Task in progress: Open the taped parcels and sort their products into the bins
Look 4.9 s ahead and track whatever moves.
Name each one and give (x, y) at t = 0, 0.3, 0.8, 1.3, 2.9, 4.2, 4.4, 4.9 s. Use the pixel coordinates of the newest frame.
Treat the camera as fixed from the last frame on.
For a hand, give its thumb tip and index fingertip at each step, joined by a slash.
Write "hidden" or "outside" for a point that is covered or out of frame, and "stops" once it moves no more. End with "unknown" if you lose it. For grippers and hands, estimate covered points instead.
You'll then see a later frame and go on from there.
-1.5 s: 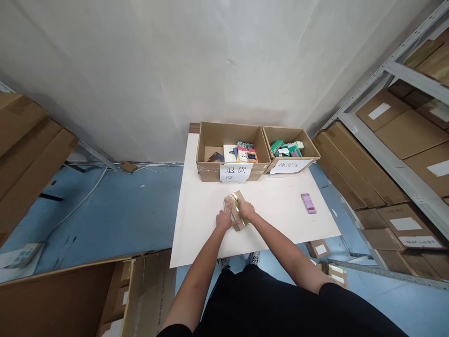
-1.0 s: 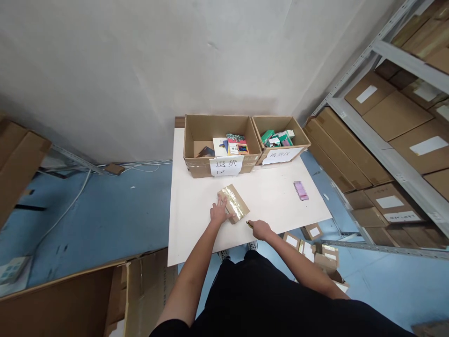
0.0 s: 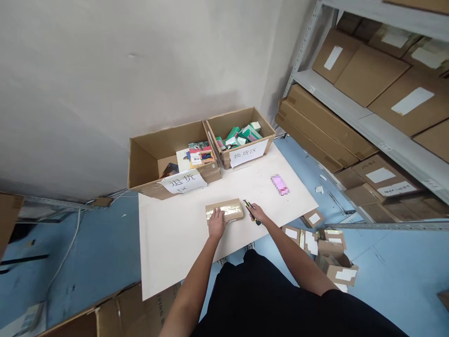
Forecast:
taped brown cardboard parcel: (225, 212) (224, 211) (228, 210) (236, 213) (227, 213) (214, 218) stops
black and yellow utility knife: (252, 212) (250, 213) (246, 218) (251, 191) (255, 216) (250, 211) stops
left hand: (226, 220)/(225, 213) (225, 220)/(225, 210) (222, 213)/(218, 205) (227, 227)/(231, 214) (231, 221)/(224, 211) (205, 218)/(205, 223) (199, 220)/(203, 227) (202, 228)/(203, 215)
right hand: (247, 205)/(249, 209) (243, 208)/(247, 213) (240, 214)/(244, 215) (241, 195)/(247, 194) (250, 215)/(256, 220) (216, 214)/(220, 205) (215, 215)/(222, 201) (224, 220)/(223, 209)

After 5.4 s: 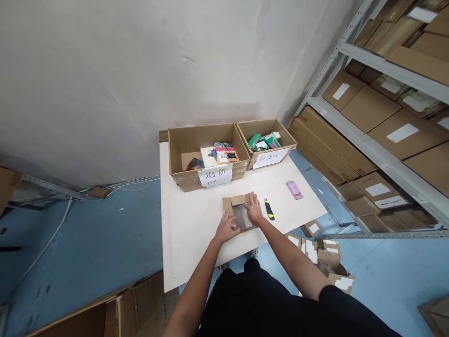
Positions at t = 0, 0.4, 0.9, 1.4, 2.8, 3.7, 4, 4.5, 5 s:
taped brown cardboard parcel: (240, 214) (240, 218) (235, 217) (231, 217) (231, 217) (199, 220) (190, 224) stops
cream illustrated book: (242, 217) (242, 217) (242, 217) (242, 217) hidden (232, 207) (240, 213) stops
clear plastic bag: (242, 217) (242, 217) (242, 217) (242, 217) hidden (226, 209) (233, 216) stops
left hand: (239, 230)/(235, 234) (241, 239)/(240, 233) (231, 241)/(235, 237) (233, 241)/(237, 237) (234, 239)/(236, 240) (199, 243)/(202, 243) (188, 250)/(193, 240) (236, 230)/(238, 222) (240, 221)/(238, 220)
right hand: (248, 211)/(242, 205) (245, 204)/(242, 193) (236, 196)/(239, 191) (240, 215)/(238, 204) unknown

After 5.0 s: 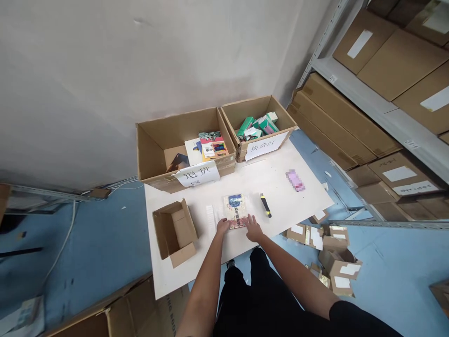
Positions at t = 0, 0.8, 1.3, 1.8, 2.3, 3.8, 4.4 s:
cream illustrated book: (236, 211) (237, 183) (236, 159) (233, 168) (215, 161) (204, 147) (204, 147)
left hand: (233, 222)/(231, 220) (238, 210)/(229, 190) (268, 191)/(250, 168) (249, 203)/(233, 179) (246, 186)/(227, 167) (208, 202)/(207, 195) (234, 238)/(231, 226)
right hand: (249, 236)/(243, 219) (271, 196)/(261, 181) (268, 186)/(257, 172) (276, 183)/(266, 166) (246, 191)/(234, 174) (247, 194)/(244, 188) (253, 226)/(251, 216)

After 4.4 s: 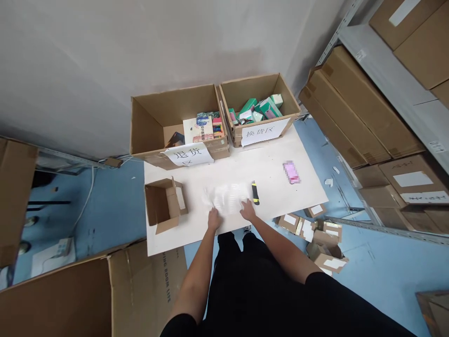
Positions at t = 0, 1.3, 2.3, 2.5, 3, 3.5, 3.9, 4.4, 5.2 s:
taped brown cardboard parcel: (165, 203) (193, 194) (299, 195) (323, 214) (331, 239) stops
clear plastic bag: (228, 198) (182, 213) (316, 219) (355, 245) hidden hidden hidden hidden hidden
left hand: (220, 219)/(219, 208) (175, 229)/(177, 226) (312, 238)/(313, 235) (355, 261)/(358, 258) (342, 245)/(352, 237) (253, 241)/(257, 228) (133, 324)/(123, 311) outside (146, 329)/(142, 329)
right hand: (239, 211)/(240, 202) (169, 222)/(167, 220) (327, 249)/(321, 240) (369, 277)/(364, 263) (358, 264)/(361, 252) (278, 233)/(274, 221) (157, 294)/(138, 290) outside (127, 314)/(121, 315)

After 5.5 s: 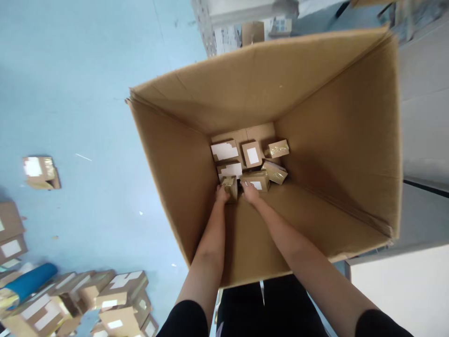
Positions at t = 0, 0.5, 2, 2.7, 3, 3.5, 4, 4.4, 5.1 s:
small yellow-taped parcel with white label: (229, 188) (232, 185) outside outside outside (394, 334) (395, 330) (397, 333) outside
left hand: (229, 195)/(225, 184) (231, 193)/(228, 186) outside outside outside outside outside outside outside
right hand: (244, 193)/(240, 182) (235, 190)/(234, 181) outside outside outside outside outside outside outside

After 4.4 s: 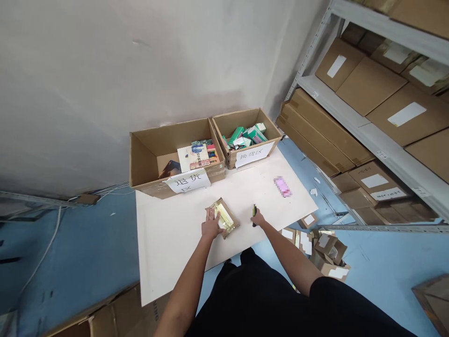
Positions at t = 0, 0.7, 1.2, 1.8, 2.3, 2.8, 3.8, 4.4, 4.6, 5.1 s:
black and yellow utility knife: (255, 214) (223, 211) (224, 212) (232, 224) (234, 227) (235, 217) (224, 213) (229, 218) (232, 222) (242, 225)
right hand: (251, 218)/(255, 207) (226, 222)/(221, 210) (225, 227)/(221, 213) (230, 238)/(227, 222) (238, 243)/(231, 231) (235, 230)/(230, 217) (224, 232)/(222, 213) (228, 233)/(228, 222) (233, 233)/(229, 221) (240, 235)/(241, 220)

